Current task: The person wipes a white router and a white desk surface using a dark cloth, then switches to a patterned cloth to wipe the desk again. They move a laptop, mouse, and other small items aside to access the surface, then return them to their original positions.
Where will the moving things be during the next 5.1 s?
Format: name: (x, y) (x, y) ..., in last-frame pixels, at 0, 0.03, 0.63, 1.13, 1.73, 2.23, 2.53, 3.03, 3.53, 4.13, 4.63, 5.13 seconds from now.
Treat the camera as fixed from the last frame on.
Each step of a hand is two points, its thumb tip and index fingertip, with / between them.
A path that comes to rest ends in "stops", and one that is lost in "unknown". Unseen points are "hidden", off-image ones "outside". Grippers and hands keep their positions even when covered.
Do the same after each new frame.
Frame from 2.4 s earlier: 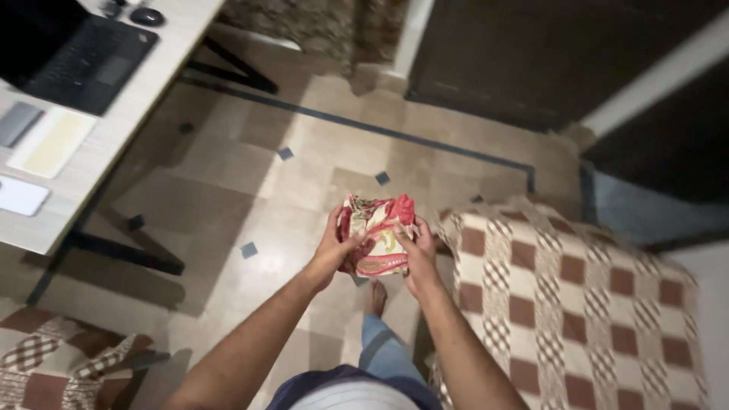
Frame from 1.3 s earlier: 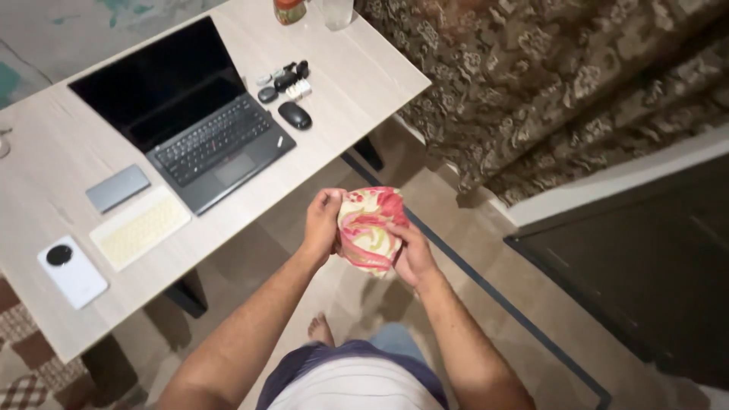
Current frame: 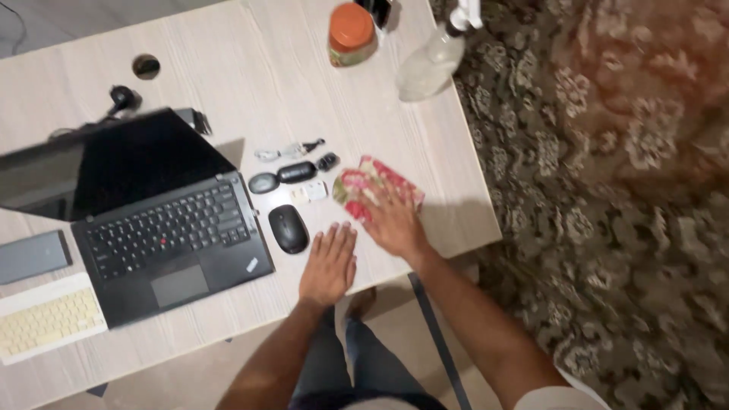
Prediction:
red and cream floral cloth: (376, 190) (377, 182) (392, 185) (472, 154) (485, 214) (380, 272) (302, 306) (198, 340) (91, 380) outside outside outside
left hand: (354, 260)/(352, 232) (354, 260)/(353, 231) (352, 259)/(352, 230) (356, 258)/(356, 229) (356, 260)/(360, 236) (317, 315)/(320, 295) (218, 367)/(215, 340) (126, 405)/(118, 378) outside outside outside outside
right hand: (364, 220)/(361, 192) (363, 211)/(360, 183) (377, 214)/(378, 189) (444, 166)/(458, 145) (465, 234)/(474, 217) (372, 303)/(370, 281) (305, 338)/(293, 314) (202, 369)/(187, 347) outside/(83, 391) outside outside outside

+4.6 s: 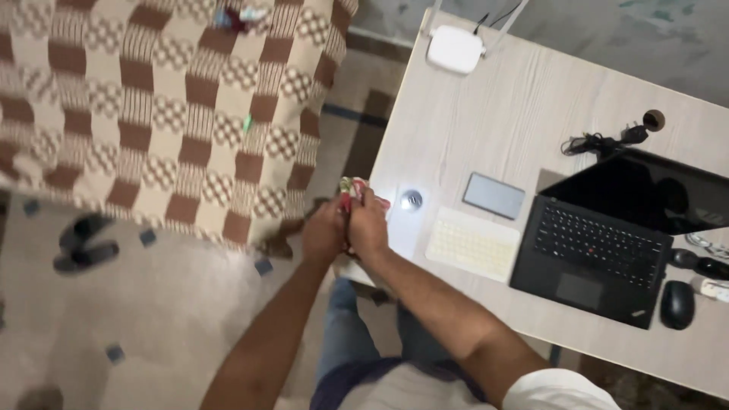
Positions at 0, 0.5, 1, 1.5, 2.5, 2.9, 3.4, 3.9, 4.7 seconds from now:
red and cream floral cloth: (359, 196) (391, 102) (476, 109) (509, 80) (544, 99) (454, 113) (375, 184) (407, 276) (407, 348)
left hand: (342, 212)/(345, 196) (372, 146)/(376, 128) (439, 133)/(447, 114) (448, 124)/(460, 96) (442, 124)/(451, 103) (399, 120)/(413, 115) (358, 175)/(358, 166) (420, 252)/(408, 227) (404, 349)/(413, 333)
right hand: (354, 201)/(356, 191) (385, 120)/(388, 110) (474, 122)/(478, 112) (491, 90)/(508, 68) (506, 115)/(553, 99) (422, 139)/(456, 115) (373, 179)/(375, 173) (430, 270)/(427, 255) (449, 358)/(449, 342)

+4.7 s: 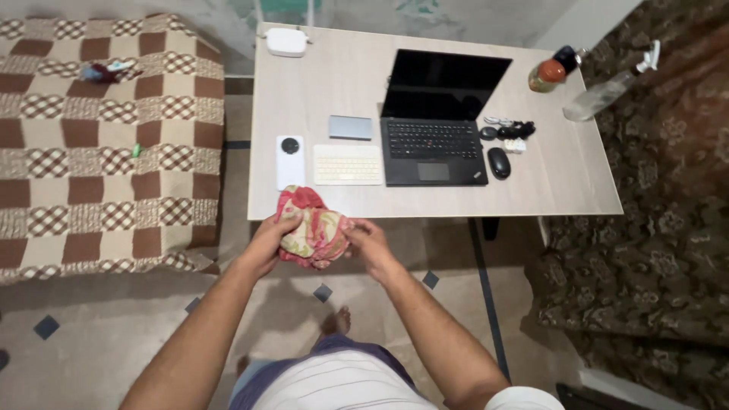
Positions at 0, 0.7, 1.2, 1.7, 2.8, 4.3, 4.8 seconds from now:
red and cream floral cloth: (310, 229) outside outside outside outside outside hidden
left hand: (299, 215)/(308, 212) outside/(20, 406) outside outside outside outside outside
right hand: (346, 228)/(346, 222) (74, 341)/(80, 346) outside outside outside outside outside

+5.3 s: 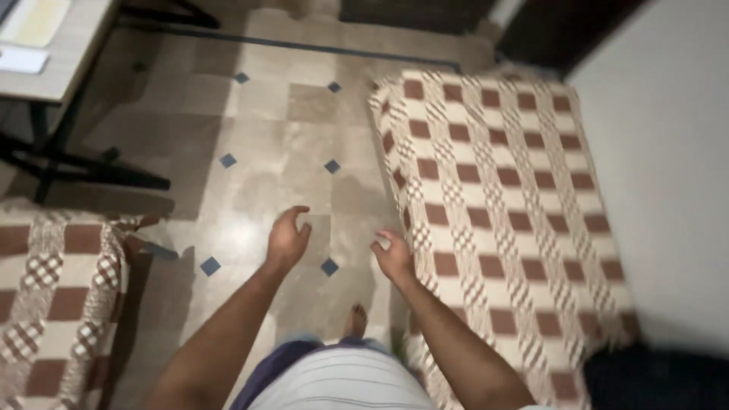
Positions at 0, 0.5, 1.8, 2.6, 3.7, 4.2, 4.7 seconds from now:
left hand: (308, 224)/(306, 208) (252, 142)/(243, 130) outside outside outside outside outside
right hand: (374, 243)/(381, 232) (320, 135)/(320, 126) outside outside outside outside outside

